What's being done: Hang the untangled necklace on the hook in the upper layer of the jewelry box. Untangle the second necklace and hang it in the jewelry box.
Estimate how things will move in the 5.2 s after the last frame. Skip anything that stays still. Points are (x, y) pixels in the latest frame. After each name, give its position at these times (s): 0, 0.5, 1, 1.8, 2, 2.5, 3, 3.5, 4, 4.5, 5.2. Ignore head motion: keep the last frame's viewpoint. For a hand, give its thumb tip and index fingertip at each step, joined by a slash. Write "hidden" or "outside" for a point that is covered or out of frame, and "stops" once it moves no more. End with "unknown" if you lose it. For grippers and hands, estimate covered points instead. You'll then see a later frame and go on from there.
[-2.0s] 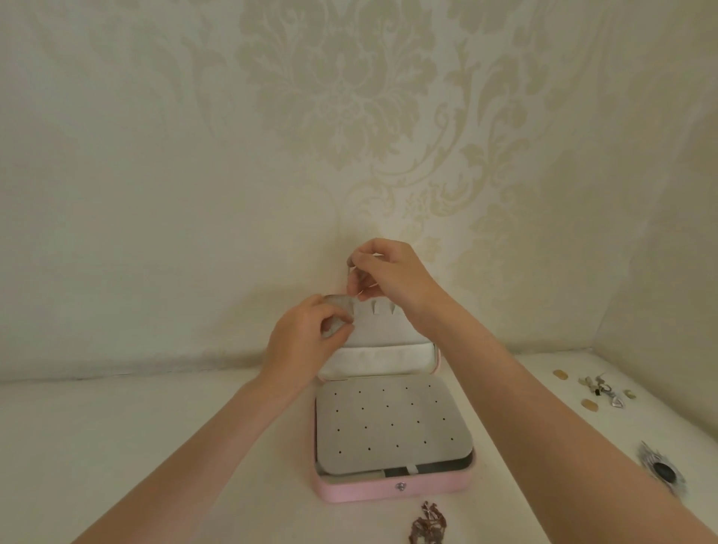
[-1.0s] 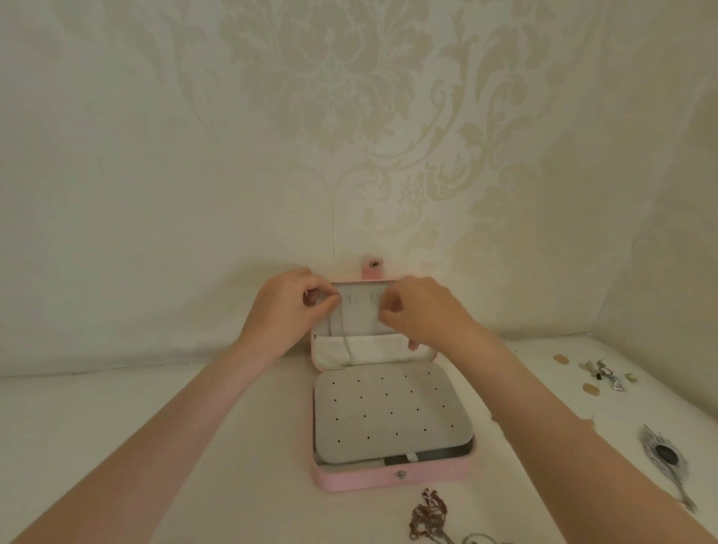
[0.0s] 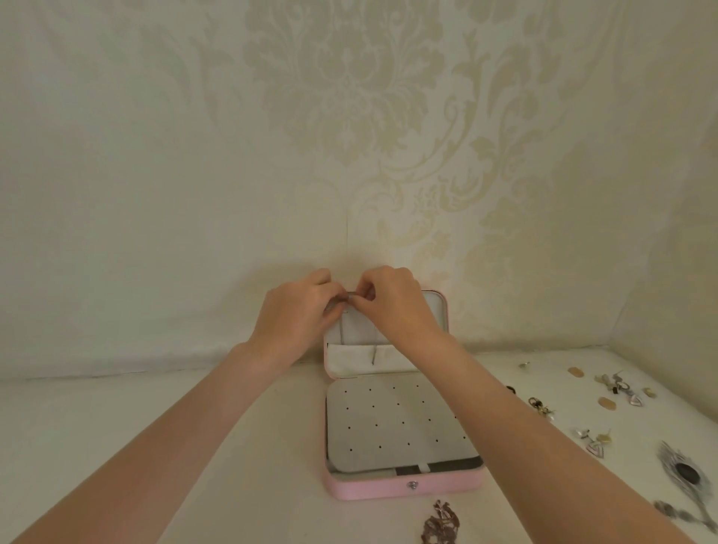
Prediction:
thin silver chain necklace: (346, 317) (347, 318) (349, 320) (352, 319) (360, 327) (344, 322) (345, 321) (353, 317) (347, 322) (346, 329) (348, 335)
left hand: (342, 303)/(343, 301) (334, 303)/(334, 307) (338, 302)/(332, 302) (346, 307)/(348, 298) (354, 325)/(354, 317) (335, 306)/(334, 308) (329, 303)/(321, 313) (326, 316)/(333, 308) (340, 347)/(337, 344) (338, 344)/(338, 340) (492, 494)/(495, 485)
right hand: (349, 288)/(358, 295) (354, 289)/(355, 291) (342, 287)/(342, 289) (358, 295)/(362, 299) (361, 310)/(359, 313) (339, 294)/(349, 301) (351, 297)/(360, 311) (388, 328)/(384, 330) (363, 309)/(358, 311) (374, 332)/(352, 334) (516, 535)/(519, 535)

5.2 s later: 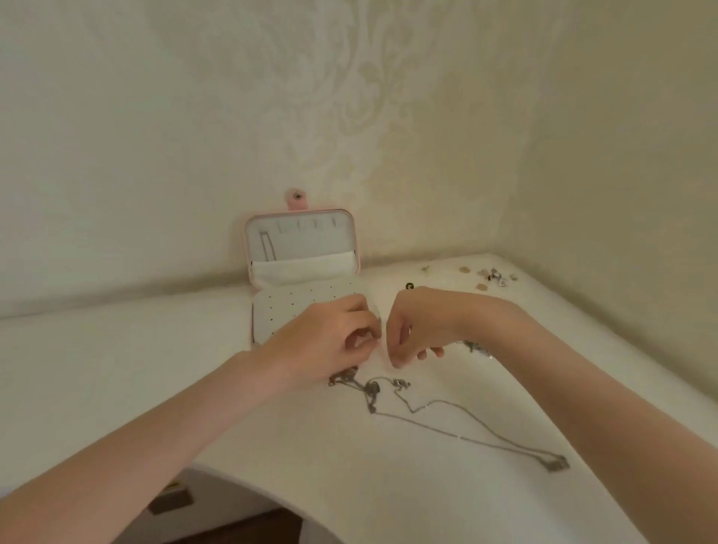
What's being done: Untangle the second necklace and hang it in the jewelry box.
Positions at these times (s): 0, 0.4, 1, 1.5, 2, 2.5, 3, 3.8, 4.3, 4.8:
fine necklace with swan pendant: (372, 391) (372, 391) (372, 391) (372, 391) (354, 381) (344, 376) (329, 385) (329, 382) (346, 359) (356, 324)
tangled rose-gold chain with charms: (426, 411) (424, 413) (405, 389) (402, 377) (397, 382) (387, 382) (379, 392) (373, 394) (380, 381) (380, 389)
left hand: (376, 340)/(380, 336) (345, 371)/(351, 372) (378, 329)/(397, 325) (387, 327)/(401, 343) (353, 376)/(363, 375) (321, 374)/(341, 366) (314, 367)/(331, 360) (299, 384)/(320, 377) (301, 376)/(315, 382) (343, 313)/(345, 316)
right hand: (392, 363)/(395, 364) (403, 375)/(404, 380) (394, 274)/(381, 283) (417, 229)/(408, 232) (419, 266)/(411, 271) (427, 355)/(416, 360) (426, 399)/(430, 394) (343, 376)/(337, 377) (370, 349)/(360, 346) (371, 272)/(371, 274)

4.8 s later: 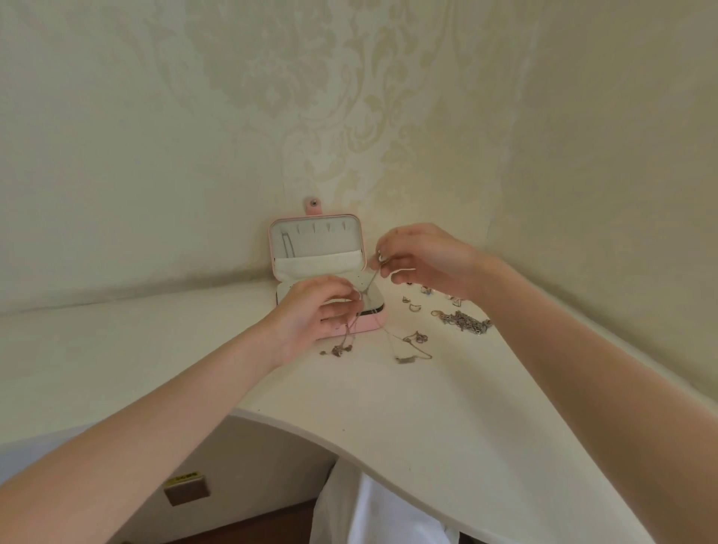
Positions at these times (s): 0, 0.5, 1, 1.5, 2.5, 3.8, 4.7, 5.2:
fine necklace with swan pendant: (367, 287) (381, 294) (386, 297) (389, 298) (395, 321) (400, 372) (394, 356) (393, 354)
tangled rose-gold chain with charms: (385, 343) (381, 352) (383, 351) (383, 352) (385, 356) (380, 360) stops
left hand: (355, 289)/(357, 290) (360, 301)/(368, 304) (379, 305)/(384, 310) (387, 301)/(391, 292) (390, 309)/(390, 317) (382, 343)/(377, 327) (382, 327)/(382, 332) (364, 319)/(368, 327)
right hand: (377, 255)/(377, 255) (382, 268)/(381, 265) (394, 261)/(387, 264) (388, 267)/(384, 264) (401, 289)/(395, 285) (388, 346)/(387, 349) (389, 327)/(390, 334) (399, 324)/(401, 327)

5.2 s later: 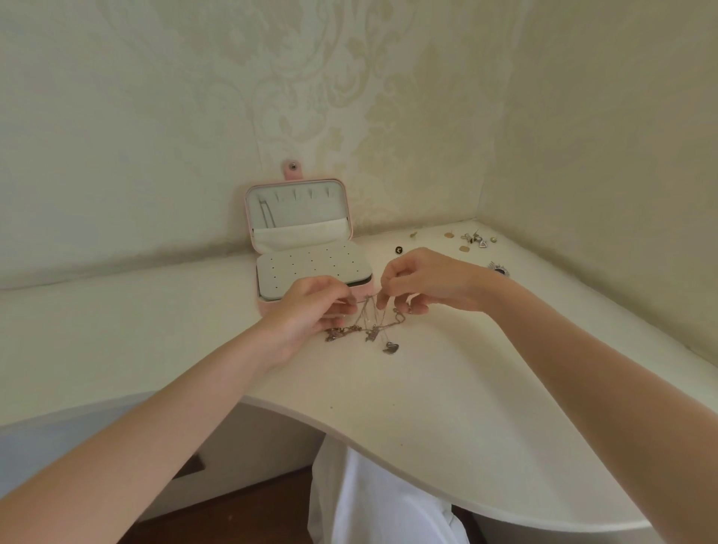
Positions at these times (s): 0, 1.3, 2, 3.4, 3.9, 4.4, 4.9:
fine necklace with swan pendant: (383, 326) (370, 309) (374, 306) (374, 247) (390, 286) (395, 297) (386, 301)
tangled rose-gold chain with charms: (366, 330) (366, 326) (364, 325) (375, 315) (385, 320) stops
left hand: (351, 291)/(355, 299) (361, 278)/(361, 279) (357, 274)/(356, 273) (340, 238)/(342, 238) (386, 288)/(389, 290) (385, 279)/(389, 289) (379, 277)/(383, 286)
right hand: (388, 294)/(390, 297) (365, 294)/(366, 298) (373, 297)/(379, 301) (404, 227)/(402, 234) (407, 257)/(409, 266) (415, 283)/(417, 288) (392, 296)/(391, 296)

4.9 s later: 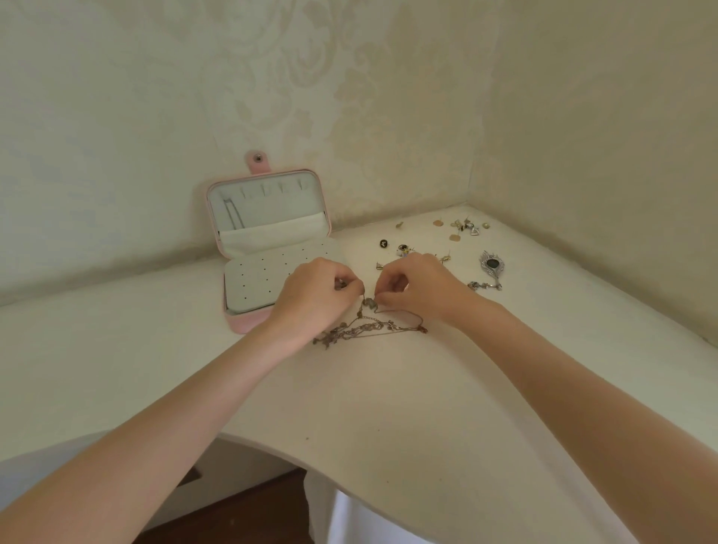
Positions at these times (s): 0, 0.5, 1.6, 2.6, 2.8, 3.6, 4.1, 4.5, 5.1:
fine necklace with swan pendant: (369, 305) (366, 296) (369, 230) (386, 168) (392, 162) (390, 170) (308, 214) (250, 176) (248, 165)
tangled rose-gold chain with charms: (366, 328) (362, 328) (361, 328) (357, 329) (357, 330) (330, 334) stops
left hand: (359, 280)/(365, 289) (347, 278)/(352, 290) (370, 252)/(370, 253) (336, 264)/(346, 269) (330, 262)/(341, 262) (342, 253)/(346, 237) (315, 160)/(336, 172) (242, 102)/(257, 120) (243, 182)/(254, 183)
right hand: (376, 299)/(375, 299) (378, 279)/(370, 288) (386, 187)/(380, 203) (440, 50)/(445, 73) (435, 55)/(427, 77) (363, 76)/(355, 94) (310, 178)/(303, 158) (232, 68)/(236, 134) (245, 160)/(247, 160)

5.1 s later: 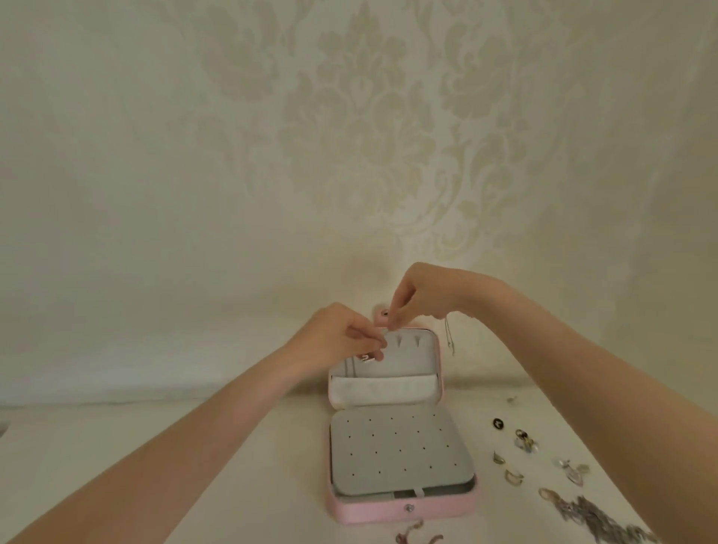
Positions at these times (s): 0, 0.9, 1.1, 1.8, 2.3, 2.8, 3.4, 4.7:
fine necklace with swan pendant: (387, 331) (370, 330) (362, 346) (364, 347) (353, 347) (352, 354) stops
left hand: (377, 344)/(387, 346) (362, 382)/(367, 346) (349, 356)/(348, 347) (362, 382)/(364, 379) (342, 385)/(349, 367) (330, 380)/(338, 357) (334, 384)/(343, 360) (340, 344)/(333, 345)
right hand: (387, 327)/(389, 328) (367, 308)/(372, 310) (360, 320)/(362, 321) (360, 323)/(361, 324) (343, 327)/(343, 329) (346, 320)/(350, 321) (357, 343)/(366, 343) (355, 339)/(363, 345)

